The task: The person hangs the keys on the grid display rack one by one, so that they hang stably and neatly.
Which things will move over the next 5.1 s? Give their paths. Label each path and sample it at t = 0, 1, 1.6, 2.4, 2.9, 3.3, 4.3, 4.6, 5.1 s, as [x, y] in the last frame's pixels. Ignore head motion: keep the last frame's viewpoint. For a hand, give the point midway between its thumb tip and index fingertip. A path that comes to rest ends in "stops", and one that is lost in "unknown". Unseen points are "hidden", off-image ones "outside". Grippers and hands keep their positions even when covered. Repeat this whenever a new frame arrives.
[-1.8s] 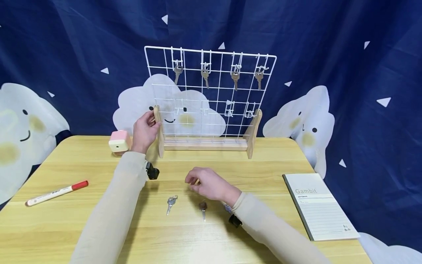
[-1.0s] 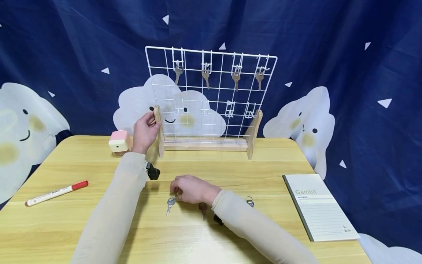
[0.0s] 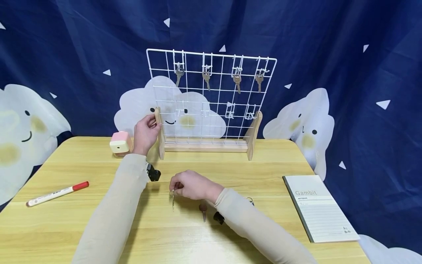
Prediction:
metal key with ring: [173, 197] [180, 154] [178, 128] [180, 122] stops
right hand: [171, 195] [178, 150] [177, 123] [180, 117] [187, 139] [196, 165] [203, 203] [205, 204] [204, 198]

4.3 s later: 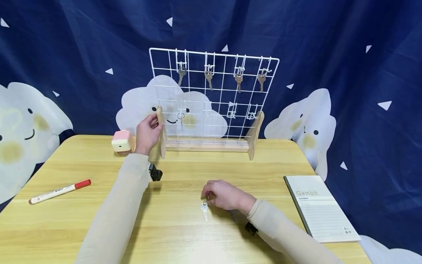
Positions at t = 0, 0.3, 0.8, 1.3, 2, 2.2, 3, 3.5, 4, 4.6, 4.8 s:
metal key with ring: [204, 209] [205, 209] [206, 203] [211, 184] [210, 156] [209, 148] [208, 125] [208, 123] [206, 122] stops
right hand: [204, 202] [206, 204] [206, 197] [211, 177] [210, 151] [209, 143] [209, 120] [208, 116] [207, 115] [209, 118] [212, 128]

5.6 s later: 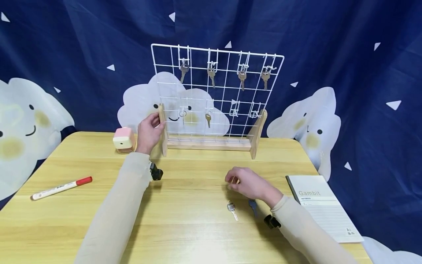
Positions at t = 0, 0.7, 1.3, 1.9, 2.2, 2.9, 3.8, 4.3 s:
round-headed key with ring: [232, 209] [232, 210] [234, 212] [234, 193] [236, 184] [237, 163] [235, 130] [233, 122]
right hand: [226, 185] [228, 205] [230, 205] [234, 189] [236, 180] [238, 159] [238, 124] [238, 116]

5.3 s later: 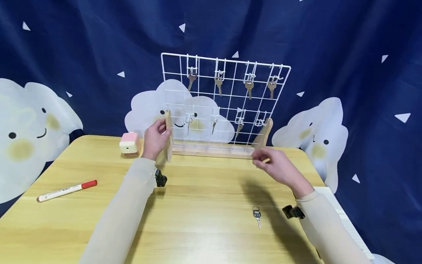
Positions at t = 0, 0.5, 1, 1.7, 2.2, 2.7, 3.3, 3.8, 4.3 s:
dark silver key with ring: [257, 216] [257, 216] [257, 216] [258, 220] [260, 221] [258, 199] [259, 169] [264, 147] [267, 131]
right hand: [252, 160] [255, 198] [254, 208] [256, 212] [256, 211] [260, 193] [261, 164] [266, 142] [271, 127]

